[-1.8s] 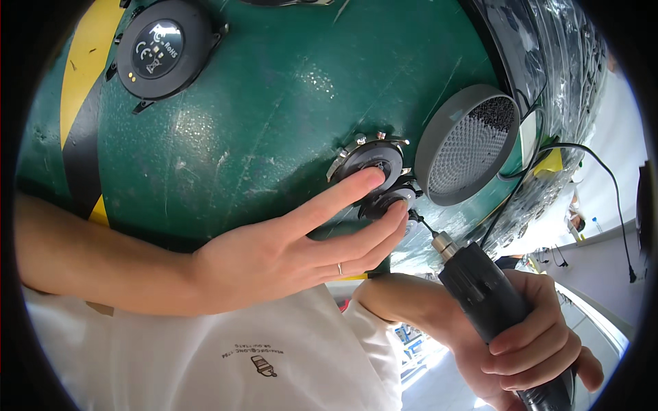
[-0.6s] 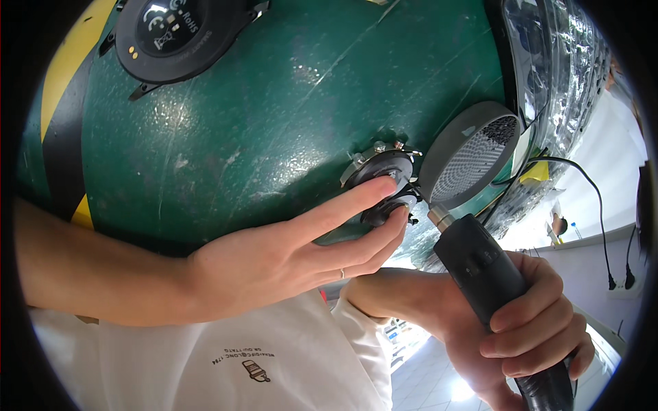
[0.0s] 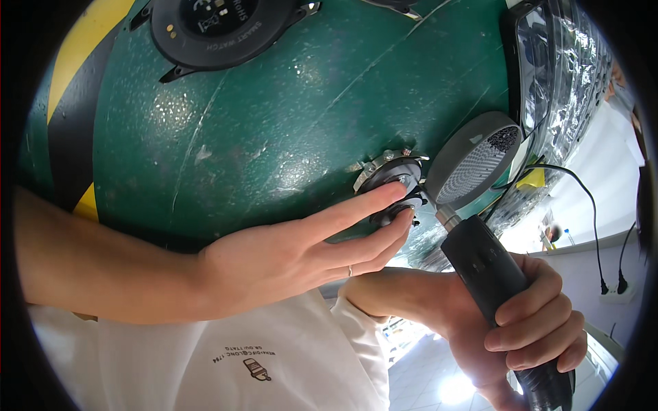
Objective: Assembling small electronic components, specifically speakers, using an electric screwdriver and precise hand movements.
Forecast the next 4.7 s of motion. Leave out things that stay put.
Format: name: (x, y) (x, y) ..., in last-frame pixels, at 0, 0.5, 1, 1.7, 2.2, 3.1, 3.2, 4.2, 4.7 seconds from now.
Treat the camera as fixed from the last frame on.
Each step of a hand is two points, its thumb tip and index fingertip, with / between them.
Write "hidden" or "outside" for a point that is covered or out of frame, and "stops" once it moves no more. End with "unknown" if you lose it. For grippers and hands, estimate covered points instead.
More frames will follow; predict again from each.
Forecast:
black electric screwdriver: (506, 302) (504, 306) (504, 301) (505, 298) (508, 312) (482, 329) (484, 327) (517, 283) (509, 315)
right hand: (528, 410)/(571, 371) (524, 401)/(561, 376) (529, 405)/(573, 368) (529, 403)/(563, 368) (530, 401)/(558, 381) (504, 378)/(513, 362) (505, 378)/(515, 360) (548, 338)/(562, 321) (533, 380)/(534, 374)

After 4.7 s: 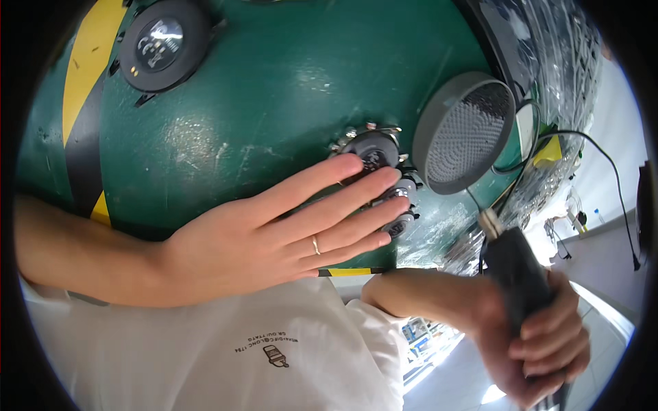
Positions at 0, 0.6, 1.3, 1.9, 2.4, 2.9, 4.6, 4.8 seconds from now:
black electric screwdriver: (528, 306) (497, 303) (493, 288) (531, 292) (523, 272) (522, 268) (488, 288) (496, 288)
left hand: (311, 262)/(391, 220) (308, 249)/(382, 207) (311, 253)/(383, 212) (313, 258)/(372, 205) (313, 279)/(378, 239) (307, 284)/(383, 243) unknown
right hand: (556, 385)/(558, 377) outside/(543, 400) outside/(577, 397) (566, 356)/(587, 342) (568, 332)/(580, 324) (569, 332)/(579, 325) (535, 401)/(554, 374) (542, 397)/(557, 368)

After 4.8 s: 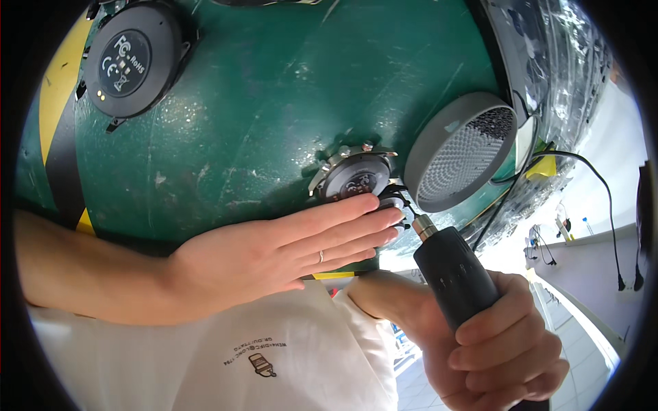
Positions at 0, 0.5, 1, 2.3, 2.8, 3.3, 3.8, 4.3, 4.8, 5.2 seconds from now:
black electric screwdriver: (476, 313) (506, 300) (504, 296) (469, 316) (469, 317) (511, 302) (514, 289) (516, 286) (517, 285) (507, 307)
right hand: outside/(525, 393) (544, 362)/(553, 357) (539, 369)/(553, 356) (496, 390)/(511, 383) (487, 394)/(512, 382) (534, 354)/(543, 353) (542, 336)/(552, 333) (546, 332)/(556, 333) (547, 330)/(557, 331) (529, 371)/(533, 368)

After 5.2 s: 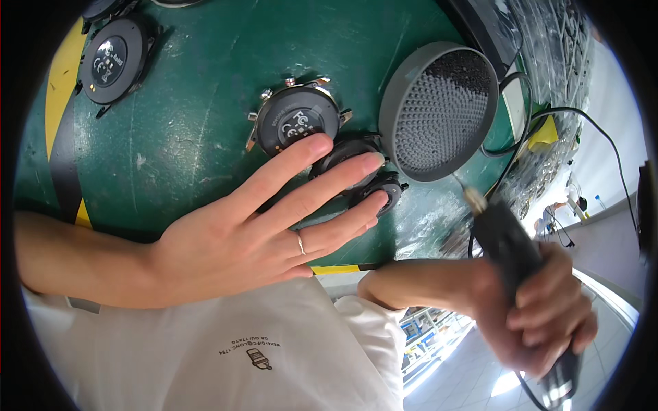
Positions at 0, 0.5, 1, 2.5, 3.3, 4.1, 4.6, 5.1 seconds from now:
black electric screwdriver: (526, 283) (484, 293) (480, 280) (506, 268) (469, 297) (476, 289) (509, 279) (506, 268)
left hand: (303, 268)/(360, 214) (309, 262)/(363, 210) (313, 257)/(364, 206) (322, 236)/(352, 204) (327, 240)/(363, 201) (319, 232)/(360, 201) (318, 232)/(342, 195) (321, 235)/(350, 201)
right hand: (560, 355)/(564, 351) (516, 377)/(528, 361) (510, 360)/(530, 348) (542, 333)/(554, 325) (506, 384)/(528, 382) (525, 374)/(534, 358) (552, 338)/(560, 330) (556, 324)/(564, 323)

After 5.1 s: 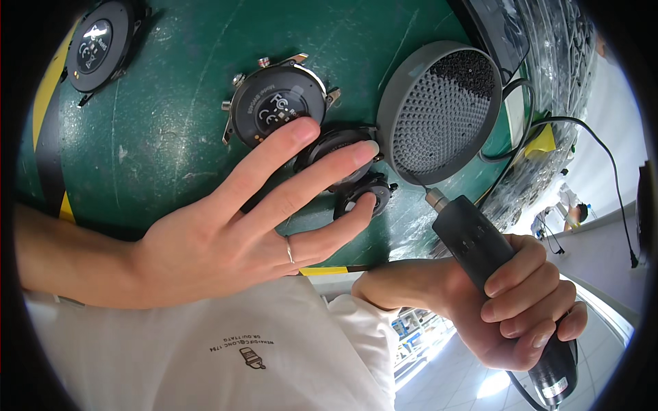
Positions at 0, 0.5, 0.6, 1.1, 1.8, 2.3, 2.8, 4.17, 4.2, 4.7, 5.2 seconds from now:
black electric screwdriver: (501, 275) (475, 307) (474, 308) (463, 302) (476, 310) (494, 284) (494, 278) (416, 329) (415, 330) (499, 308) (511, 277)
left hand: (307, 235)/(338, 200) (308, 227)/(335, 199) (308, 226)/(334, 199) (307, 232)/(337, 196) (294, 248)/(347, 207) (307, 234)/(347, 190) (306, 233)/(339, 195) (316, 229)/(345, 193) (315, 229)/(345, 194) (295, 231)/(337, 219) (286, 224)/(347, 215)
right hand: (551, 334)/(559, 333) (504, 384)/(513, 366) (503, 383)/(513, 366) (496, 387)/(507, 376) (505, 386)/(519, 372) (532, 351)/(546, 344) (538, 342)/(551, 339) (413, 404)/(441, 385) (415, 404)/(441, 384) (523, 381)/(524, 375) (552, 334)/(557, 337)

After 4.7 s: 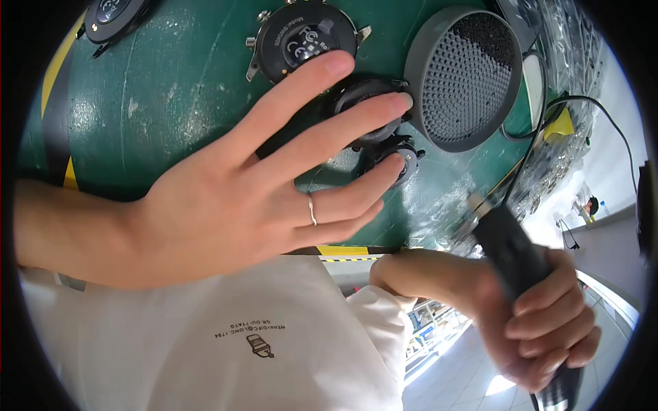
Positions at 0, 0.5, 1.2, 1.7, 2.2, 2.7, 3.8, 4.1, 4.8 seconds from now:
black electric screwdriver: (531, 288) (544, 252) (543, 248) (480, 320) (451, 309) (444, 304) (538, 262) (539, 263) (524, 330)
left hand: (315, 205)/(360, 192) (305, 197)/(370, 188) (302, 198)/(369, 185) (323, 201)/(367, 185) (344, 198)/(362, 181) (333, 193)/(362, 168) (292, 244)/(373, 195) (300, 241)/(377, 193) (297, 242)/(372, 190)
right hand: (555, 368)/(556, 362) (586, 314)/(592, 317) (584, 309)/(590, 310) (495, 403)/(509, 389) outside/(493, 404) outside/(476, 397) (562, 323)/(591, 317) (565, 323)/(587, 315) (528, 406)/(539, 402)

